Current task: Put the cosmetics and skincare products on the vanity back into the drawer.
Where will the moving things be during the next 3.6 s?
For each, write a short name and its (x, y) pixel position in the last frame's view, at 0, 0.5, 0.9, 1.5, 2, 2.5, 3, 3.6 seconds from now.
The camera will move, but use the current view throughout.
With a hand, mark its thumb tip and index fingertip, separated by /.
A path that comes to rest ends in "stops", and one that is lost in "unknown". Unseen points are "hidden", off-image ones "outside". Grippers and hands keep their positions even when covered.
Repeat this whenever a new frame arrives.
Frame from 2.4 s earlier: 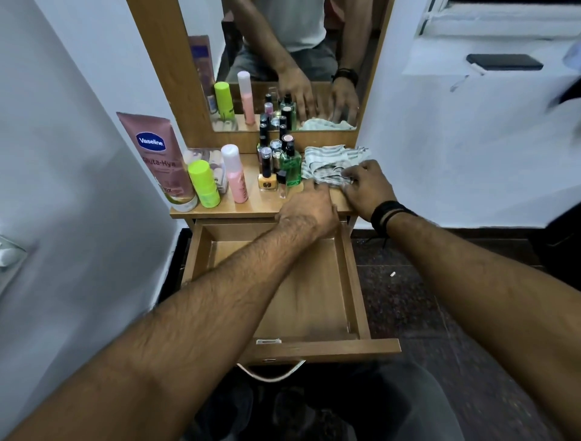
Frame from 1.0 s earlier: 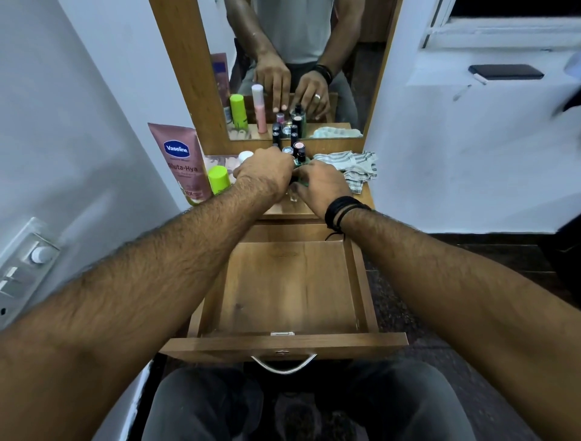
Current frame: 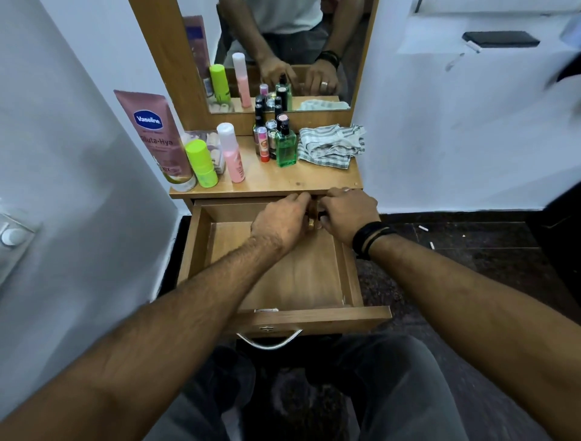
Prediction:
clear green bottle: (286, 147) (286, 147) (286, 147) (286, 147) (284, 147) (284, 147) (320, 217) (322, 229)
red lip balm with pink cap: (263, 145) (263, 145) (263, 145) (263, 145) (268, 148) (272, 152) (301, 214) hidden
left hand: (304, 218)/(305, 207) (314, 210)/(314, 203) (305, 217)/(314, 204) (293, 163)/(294, 153) (257, 139)/(248, 128) (265, 142)/(262, 126) (308, 192)/(300, 181) (310, 216)/(305, 212)
right hand: (321, 214)/(325, 212) (327, 210)/(328, 211) (332, 209)/(332, 210) (304, 169)/(306, 160) (286, 148)/(291, 130) (285, 148)/(295, 135) (326, 212)/(331, 201) (324, 229)/(327, 213)

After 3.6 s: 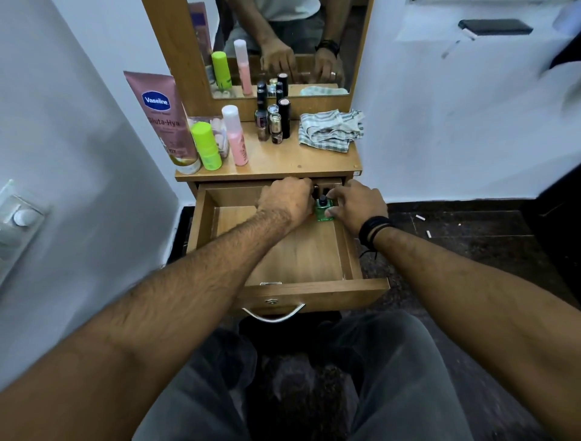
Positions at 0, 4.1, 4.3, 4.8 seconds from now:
mauve nail polish with dark cap: (262, 125) (313, 208) (315, 209) (320, 212)
gold glitter nail polish: (276, 129) (323, 214) (328, 217) (329, 217)
left hand: (311, 196)/(306, 194) (310, 200)/(307, 188) (313, 208)/(314, 197) (310, 210)/(313, 200)
right hand: (325, 210)/(327, 195) (322, 209)/(323, 203) (327, 213)/(329, 207) (330, 208)/(333, 208)

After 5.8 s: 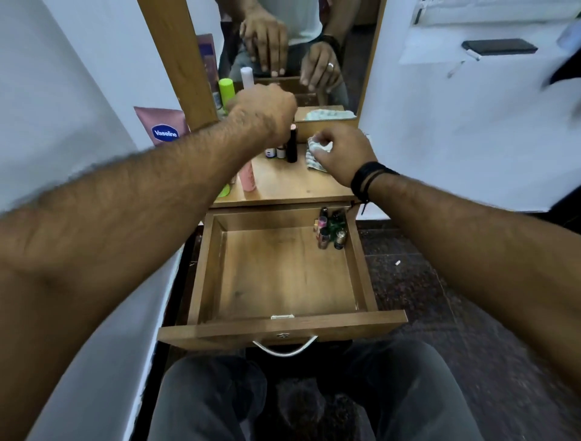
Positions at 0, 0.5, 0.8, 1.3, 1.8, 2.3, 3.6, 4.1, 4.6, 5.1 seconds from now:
black lipstick tube: (291, 144) (291, 144) (291, 145) (294, 144) (339, 212) (337, 244) stops
lavender nail polish with black cap: (271, 152) (271, 152) (270, 148) (271, 145) (320, 195) (326, 250) (321, 248) stops
left hand: (280, 124)/(275, 117) (264, 132)/(260, 121) (266, 132)/(263, 124) (270, 130)/(265, 120) (320, 172)/(321, 162) (323, 245)/(321, 235) (311, 145)/(310, 143) (275, 128)/(273, 120) (281, 133)/(275, 125) (285, 135)/(282, 119)
right hand: (315, 148)/(314, 142) (293, 133)/(288, 115) (289, 134)/(289, 125) (292, 134)/(292, 127) (341, 204)/(336, 197) (338, 239)/(340, 233) (318, 175)/(324, 169) (298, 133)/(293, 118) (295, 125)/(290, 113) (299, 124)/(294, 115)

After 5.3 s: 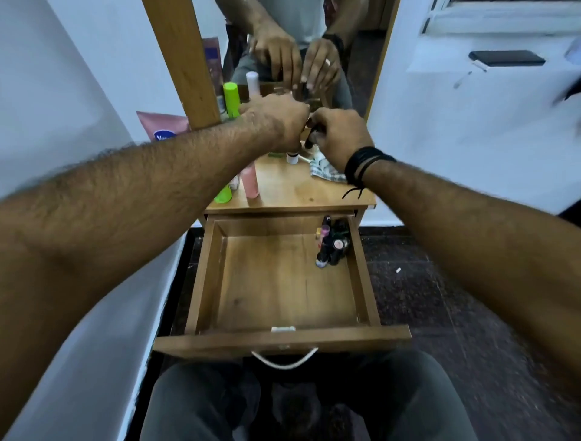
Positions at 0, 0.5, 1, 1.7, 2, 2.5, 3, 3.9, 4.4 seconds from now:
white nail polish with silver cap: (292, 156) (324, 250) (323, 262) (323, 275) (322, 274) stops
beige nail polish with black cap: (309, 145) (345, 251) (342, 267) stops
lime green nail polish with black cap: (275, 148) (275, 148) (275, 148) (275, 148) (275, 148) (275, 148) (272, 149) (268, 149) (289, 171)
left hand: (298, 145)/(295, 128) (333, 238)/(325, 225) (328, 268)/(323, 260) (324, 266)/(321, 252) (327, 270)/(323, 256) (325, 266)/(322, 253) (287, 159)/(275, 151) (243, 158)/(246, 134) (258, 161)/(257, 141)
right hand: (315, 130)/(310, 121) (355, 233)/(343, 229) (348, 258)/(342, 257) (345, 257)/(339, 251) (345, 258)/(343, 251) (345, 256)/(345, 251) (308, 176)/(305, 165) (270, 130)/(267, 122) (292, 150)/(290, 146)

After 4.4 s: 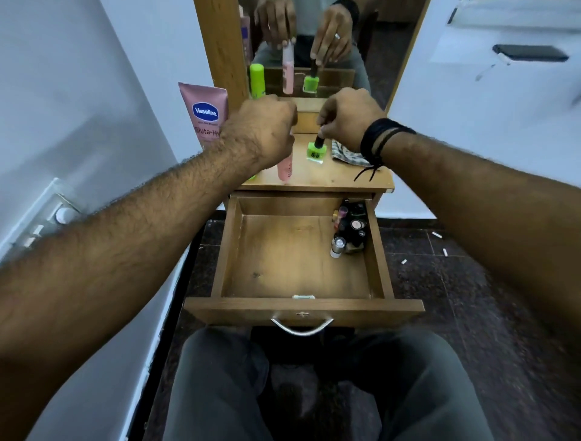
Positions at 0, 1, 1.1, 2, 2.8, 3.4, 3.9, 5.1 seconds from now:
lime green nail polish with black cap: (317, 149) (351, 255) (350, 257) (347, 258) (347, 258) (347, 258) (347, 258) hidden
pink bottle with white cap: (285, 162) (323, 264) (326, 268) (349, 288) stops
neon green bottle: (250, 159) (250, 159) (250, 159) (250, 159) (250, 159) (271, 175) (288, 189) (331, 228)
left hand: (290, 136)/(289, 117) (328, 249)/(323, 233) (328, 253)/(322, 237) (329, 286)/(332, 284) (276, 187)/(275, 174) (233, 166)/(241, 137) (296, 200)/(282, 170) (333, 246)/(322, 233)
right hand: (322, 128)/(319, 124) (362, 243)/(355, 238) (361, 244)/(355, 237) (357, 274)/(353, 272) (280, 192)/(279, 189) (265, 170)/(265, 157) (313, 170)/(305, 163) (319, 290)/(332, 288)

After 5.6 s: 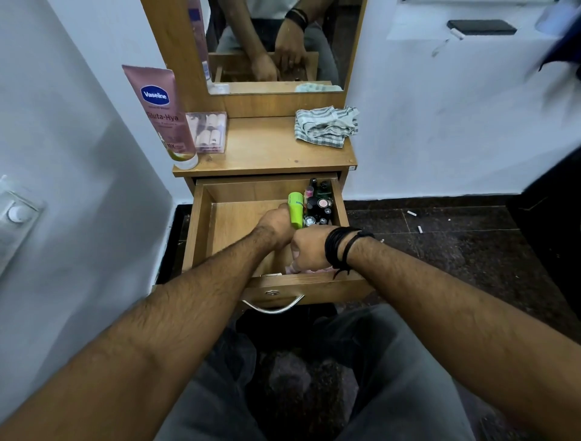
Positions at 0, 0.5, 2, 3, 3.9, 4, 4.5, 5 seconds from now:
neon green bottle: (296, 209) (278, 211) stops
pink Vaseline tube: (164, 116) (164, 116) (243, 237) (251, 260) stops
clear box of pink press-on nails: (207, 132) (207, 132) (207, 132) (207, 132) (207, 132) (207, 132) (199, 132) (200, 171)
left hand: (295, 225)/(287, 215) (243, 166)/(249, 137) (211, 236)/(204, 226) (223, 267)/(219, 253) (197, 173)/(192, 161) (189, 167)/(187, 153) (194, 155)/(190, 152) (182, 181)/(172, 176)
right hand: (289, 268)/(303, 265) (250, 234)/(259, 231) (278, 248)/(249, 211) (258, 251)/(253, 241) (226, 175)/(226, 154) (222, 165)/(224, 143) (207, 160)/(210, 136) (221, 196)/(214, 176)

